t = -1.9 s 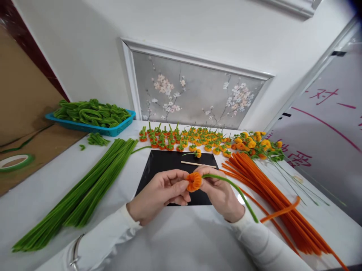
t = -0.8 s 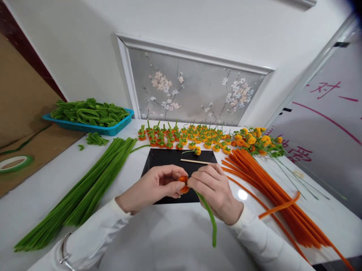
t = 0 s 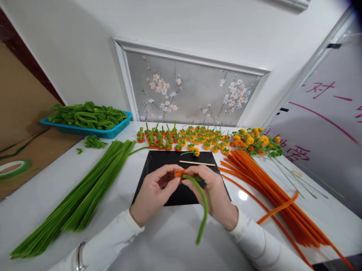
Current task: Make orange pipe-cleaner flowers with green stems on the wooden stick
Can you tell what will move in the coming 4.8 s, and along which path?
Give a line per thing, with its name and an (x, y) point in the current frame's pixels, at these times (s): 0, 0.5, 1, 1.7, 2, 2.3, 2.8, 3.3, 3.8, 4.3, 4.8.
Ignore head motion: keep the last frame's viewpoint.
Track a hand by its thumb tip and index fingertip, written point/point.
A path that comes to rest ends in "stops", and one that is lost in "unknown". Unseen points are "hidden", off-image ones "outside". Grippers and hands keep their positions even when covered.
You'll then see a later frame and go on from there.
orange pipe-cleaner flower head: (179, 175) (181, 179) (182, 182) (187, 186) (182, 185) (179, 186) (181, 190) (179, 185) (181, 185) (183, 182) (181, 178)
green pipe-cleaner stem: (204, 198) (179, 203) (193, 168) (195, 163) (196, 166) (193, 178) (193, 183) (183, 178) (183, 176) (183, 174) (183, 172)
left hand: (180, 179)/(184, 172) (185, 181)/(188, 177) (187, 185)/(193, 181) (187, 183)/(189, 178) (187, 182)/(185, 181) (190, 189)/(186, 195) (186, 184)/(183, 188) (182, 177)/(178, 183) (183, 179)/(185, 180) (185, 181)/(184, 177) (182, 176)/(183, 175)
right hand: (186, 181)/(184, 174) (191, 187)/(181, 186) (186, 182)/(186, 185) (188, 174)/(193, 181) (190, 173)/(195, 180) (186, 182)/(183, 180) (194, 167)/(189, 172) (188, 178)/(184, 178) (194, 173)/(186, 173) (192, 172)/(188, 172) (191, 174)/(189, 179)

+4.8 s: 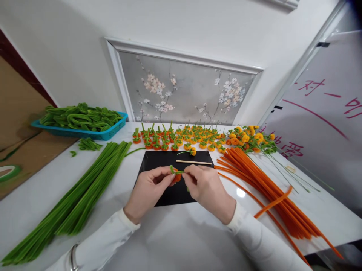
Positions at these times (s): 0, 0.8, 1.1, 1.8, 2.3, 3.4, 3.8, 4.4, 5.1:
orange pipe-cleaner flower head: (176, 178) (179, 177) (177, 185) (181, 188) (183, 191) (184, 192) (176, 178) (179, 178) (180, 177)
green pipe-cleaner stem: (179, 172) (179, 184) (178, 183) (179, 179) (178, 183) (179, 190) (176, 183) (180, 201) (178, 191)
left hand: (178, 176)/(178, 175) (177, 182)/(185, 182) (180, 181)/(182, 185) (181, 185)/(184, 189) (183, 188)/(183, 188) (185, 191)/(181, 192) (178, 181)/(183, 170) (179, 181)/(179, 175) (178, 179)/(180, 178)
right hand: (186, 174)/(185, 179) (179, 179)/(184, 183) (181, 179)/(182, 182) (184, 180)/(182, 183) (191, 181)/(182, 188) (184, 184)/(183, 186) (187, 173)/(188, 185) (179, 189)/(184, 195) (181, 184)/(181, 187)

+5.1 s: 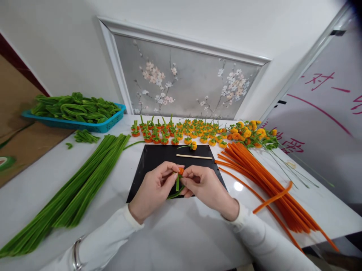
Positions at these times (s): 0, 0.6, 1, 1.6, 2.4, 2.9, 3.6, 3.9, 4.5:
orange pipe-cleaner flower head: (180, 172) (180, 171) (179, 173) (184, 187) (179, 182) (182, 180) (181, 176) (181, 174) (179, 169)
green pipe-cleaner stem: (178, 185) (177, 181) (180, 180) (175, 188) (185, 192) (185, 185) (179, 185) (177, 185) (180, 181)
left hand: (178, 174)/(180, 173) (180, 174)/(178, 176) (180, 176)/(180, 176) (184, 181)/(182, 180) (178, 181)/(181, 178) (180, 178)/(180, 173) (181, 177)/(183, 176) (179, 175)/(180, 174) (179, 174)/(176, 174)
right hand: (181, 179)/(181, 181) (180, 176)/(183, 179) (182, 174)/(180, 173) (185, 175)/(182, 177) (188, 180)/(187, 186) (190, 171)/(185, 177) (186, 181)/(185, 184) (186, 182)/(184, 188) (180, 173)/(182, 175)

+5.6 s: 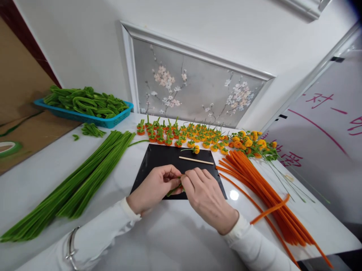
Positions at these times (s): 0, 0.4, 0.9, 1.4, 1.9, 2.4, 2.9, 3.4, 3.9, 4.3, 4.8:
orange pipe-cleaner flower head: (182, 181) (182, 180) (184, 172) (186, 177) (188, 180) (184, 171) (183, 177) (184, 179) (184, 183) (181, 189) (180, 191)
green pipe-cleaner stem: (177, 189) (175, 183) (186, 184) (182, 181) (185, 185) (182, 178) (183, 179) (184, 184) (184, 185) (181, 187) (179, 185)
left hand: (189, 180)/(183, 181) (183, 177)/(180, 178) (181, 176)/(185, 179) (186, 171)/(184, 176) (189, 177)/(184, 178) (184, 170)/(179, 173) (186, 174)/(183, 174) (187, 178)/(186, 179) (186, 180)/(186, 181) stops
right hand: (186, 183)/(185, 187) (190, 178)/(184, 179) (187, 176)/(185, 183) (194, 172)/(188, 170) (192, 173)/(189, 176) (182, 184)/(183, 191) (190, 184)/(187, 186) (186, 182)/(188, 185) (185, 180)/(187, 183) (185, 187)/(182, 187) (188, 188)/(183, 190)

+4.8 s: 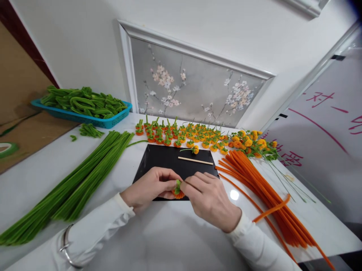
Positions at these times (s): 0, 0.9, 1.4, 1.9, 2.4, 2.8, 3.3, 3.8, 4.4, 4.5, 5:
orange pipe-cleaner flower head: (178, 193) (184, 177) (180, 185) (186, 184) (185, 178) (184, 176) (185, 179) (181, 179) (179, 176) (179, 176) (184, 178)
green pipe-cleaner stem: (178, 187) (184, 184) (180, 180) (184, 181) (185, 181) (185, 179) (185, 175) (184, 178) (184, 176) (183, 176) (184, 173)
left hand: (185, 183)/(184, 185) (182, 176)/(188, 177) (183, 175)/(184, 177) (187, 178)/(190, 174) (188, 181)/(189, 175) (187, 180)/(188, 173) (188, 182)/(189, 171) (184, 185)/(191, 174) (186, 182)/(187, 171) (186, 181)/(186, 171) (186, 174)/(188, 169)
right hand: (186, 190)/(182, 191) (188, 182)/(185, 188) (191, 180)/(187, 181) (193, 178)/(188, 181) (193, 181)/(191, 184) (190, 180)/(192, 185) (194, 176)/(192, 172) (192, 180)/(184, 180) (190, 179)/(182, 178) (190, 178)/(183, 178) (193, 176)/(185, 176)

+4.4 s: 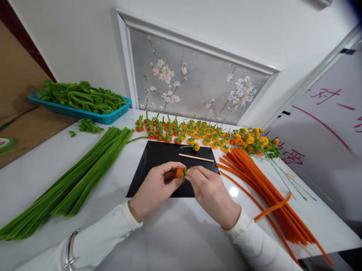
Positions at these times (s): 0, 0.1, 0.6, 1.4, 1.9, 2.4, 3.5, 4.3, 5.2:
orange pipe-cleaner flower head: (179, 173) (179, 173) (184, 175) (178, 173) (177, 173) (175, 171) (175, 169) (172, 168) (181, 172)
green pipe-cleaner stem: (184, 173) (183, 173) (184, 170) (182, 173) (181, 172) (179, 170) (178, 171) (176, 169) (183, 171)
left hand: (186, 179)/(187, 168) (186, 178)/(186, 168) (186, 171)/(188, 166) (184, 178)/(186, 169) (180, 178)/(185, 166) (174, 175)/(184, 166) (175, 173)/(182, 165) (177, 171)/(179, 163) (173, 175)/(186, 167)
right hand: (191, 176)/(182, 175) (190, 175)/(183, 175) (193, 173)/(185, 173) (190, 181)/(183, 176) (188, 177)/(181, 175) (186, 180)/(181, 178) (182, 171)/(184, 179) (185, 173)/(177, 170) (181, 172)/(185, 177)

